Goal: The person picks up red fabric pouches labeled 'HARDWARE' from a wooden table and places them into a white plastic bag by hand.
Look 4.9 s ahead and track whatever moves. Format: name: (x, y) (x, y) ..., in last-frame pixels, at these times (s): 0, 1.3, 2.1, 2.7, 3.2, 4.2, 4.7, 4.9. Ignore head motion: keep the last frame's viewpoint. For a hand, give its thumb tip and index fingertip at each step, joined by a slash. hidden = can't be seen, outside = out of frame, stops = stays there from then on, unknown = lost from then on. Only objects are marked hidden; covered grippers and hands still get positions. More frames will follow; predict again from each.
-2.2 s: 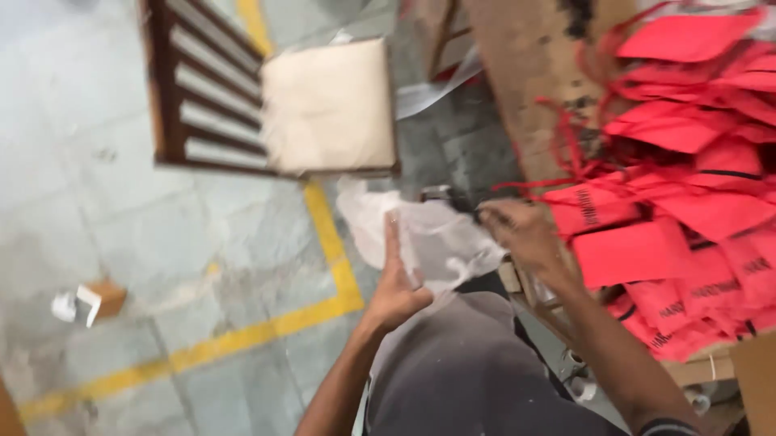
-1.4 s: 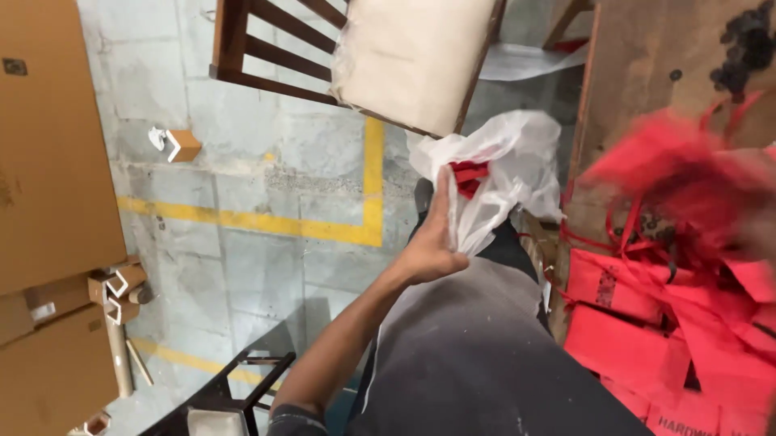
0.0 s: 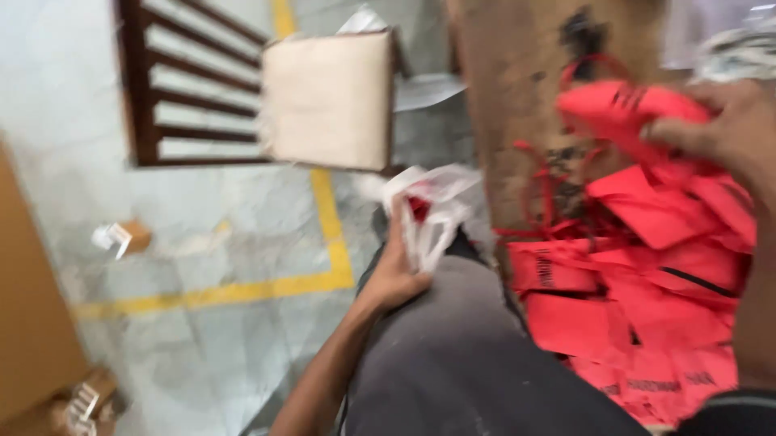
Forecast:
white plastic bag: (430, 212) (425, 226) (424, 225) (428, 231) (421, 232) (428, 234) (423, 229) (415, 226)
red fabric pouch: hidden hidden (666, 147) (681, 123) (553, 158) hidden hidden hidden
red fabric pouch: hidden hidden outside outside outside outside (576, 181) (415, 226)
left hand: (424, 278)/(392, 197) (425, 290)/(387, 213) (405, 301)/(368, 225) (411, 299)/(376, 223) (419, 295)/(383, 218) (412, 300)/(377, 225) (418, 293)/(381, 219) (412, 297)/(376, 221)

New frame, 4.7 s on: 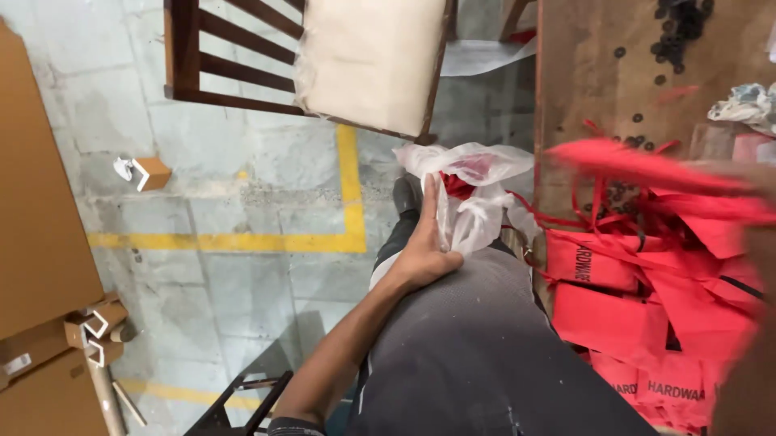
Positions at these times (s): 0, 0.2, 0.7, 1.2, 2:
red fabric pouch: (643, 167) (453, 190) hidden hidden hidden
red fabric pouch: (721, 220) (721, 220) (721, 220) (757, 148) (464, 189)
left hand: (454, 256)/(426, 174) (446, 259)/(421, 175) (429, 258)/(402, 177) (436, 254)/(408, 176) (457, 251)/(428, 169)
right hand: (653, 205)/(649, 170) (474, 204)/(458, 187) (665, 181)/(697, 161) (740, 172)/(751, 149) (511, 203)/(476, 170)

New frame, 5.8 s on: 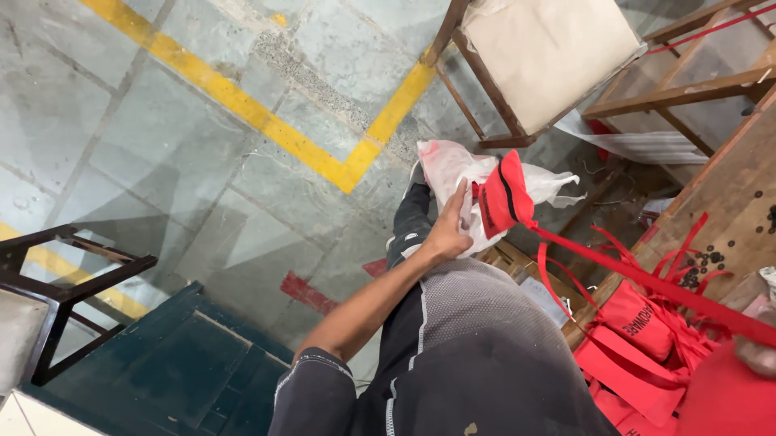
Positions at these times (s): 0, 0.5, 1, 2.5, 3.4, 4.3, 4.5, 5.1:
white plastic bag: (473, 194) (475, 195) (485, 188) (492, 182) (501, 178) (526, 201) (529, 228) (522, 256)
red fabric pouch: hidden hidden (670, 383) (500, 266) (458, 210) hidden hidden hidden
left hand: (468, 237)/(462, 178) (470, 236)/(448, 172) (452, 199)/(442, 170) (447, 227)/(449, 182) (459, 236)/(467, 186) (476, 226)/(483, 167) (494, 238)/(491, 179) (510, 239)/(544, 185)

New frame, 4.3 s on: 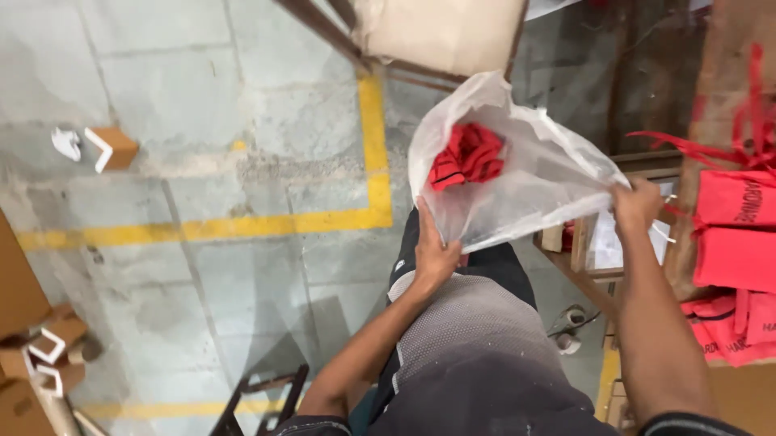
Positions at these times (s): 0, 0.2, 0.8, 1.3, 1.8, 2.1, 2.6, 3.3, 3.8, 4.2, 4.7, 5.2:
white plastic bag: (503, 163) (525, 187) (544, 212) (524, 214) (526, 216) (550, 206) (534, 215) (526, 213) (533, 205) (539, 208) (535, 200) (531, 214)
red fabric pouch: (734, 258) (734, 258) (734, 258) (734, 258) (686, 282) (601, 251) hidden hidden hidden hidden hidden hidden
red fabric pouch: (736, 199) (736, 199) (736, 199) (736, 199) (736, 199) (736, 199) (736, 199) (618, 243) hidden hidden hidden hidden
red fabric pouch: hidden hidden outside outside outside outside outside outside outside outside (572, 209) hidden
left hand: (454, 240)/(414, 194) (469, 249)/(433, 192) (496, 229)/(484, 162) (473, 233)/(450, 168) (469, 241)/(453, 174) (487, 240)/(477, 167) (478, 253)/(461, 180) (480, 249)/(470, 179) (484, 248)/(470, 178) (485, 245)/(472, 175) (480, 243)/(467, 173) (477, 246)/(471, 173)
right hand: (615, 187)/(618, 187) (639, 236)/(639, 230) (584, 288)/(578, 286) (640, 277)/(650, 282) (624, 285)/(629, 286) (564, 264)/(573, 250) (619, 223)/(623, 226) (554, 243)/(574, 224) (572, 219)/(590, 209) (692, 232)/(734, 205) (502, 237)/(505, 213) (774, 224)/outside

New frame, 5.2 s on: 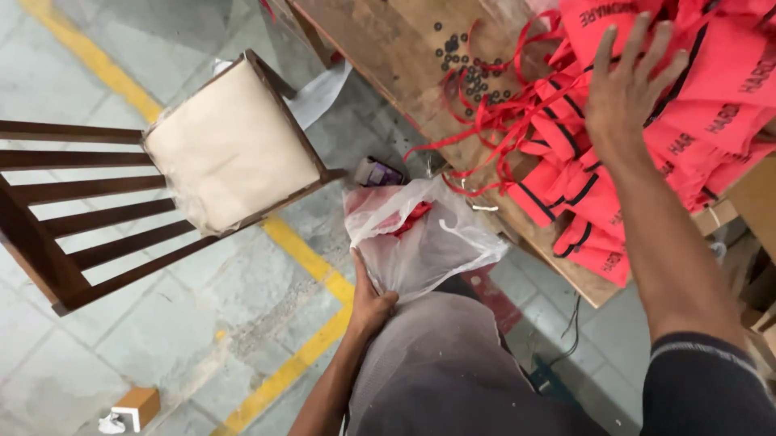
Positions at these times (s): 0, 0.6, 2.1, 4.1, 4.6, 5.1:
white plastic bag: (418, 236) (419, 230) (424, 224) (412, 208) (402, 218) (405, 225)
red fabric pouch: (606, 30) (477, 196) hidden hidden hidden hidden
left hand: (392, 294)/(349, 245) (400, 287)/(355, 244) (408, 289)/(364, 241) (397, 268)/(348, 230) (389, 286)/(342, 247) (382, 293)/(339, 253)
right hand: (615, 87)/(617, 55) (516, 200)/(503, 175) (493, 188)/(504, 145) (571, 148)/(553, 129) (434, 173)/(427, 159) outside

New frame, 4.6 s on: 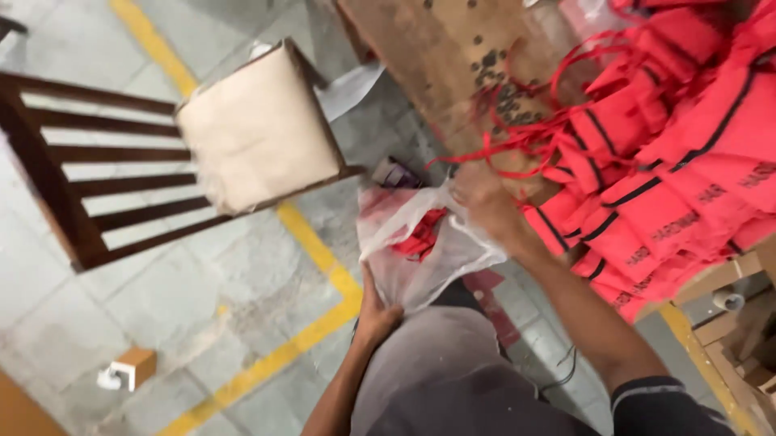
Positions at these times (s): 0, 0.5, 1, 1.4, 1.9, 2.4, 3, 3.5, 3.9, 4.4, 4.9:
white plastic bag: (422, 242) (423, 247) (437, 214) (428, 217) (421, 225) (436, 209) (424, 219) (422, 220) (432, 203) (420, 206) (420, 220)
red fabric pouch: hidden outside (507, 139) hidden hidden hidden hidden hidden hidden hidden hidden
red fabric pouch: hidden hidden hidden hidden outside (572, 165) hidden hidden hidden hidden hidden
left hand: (399, 308)/(359, 261) (391, 312)/(354, 265) (411, 274)/(367, 231) (397, 291)/(360, 242) (395, 284)/(356, 240) (405, 268)/(363, 224) (390, 283)/(356, 236) (396, 279)/(360, 236) (411, 265)/(372, 219) (396, 266)/(358, 222) (394, 275)/(359, 231)
right hand: (461, 204)/(457, 189) (623, 8)/outside (566, 156)/(544, 135) (435, 241)/(427, 223) (749, 59)/outside (616, 214)/(605, 194) (591, 152)/(613, 127) unknown

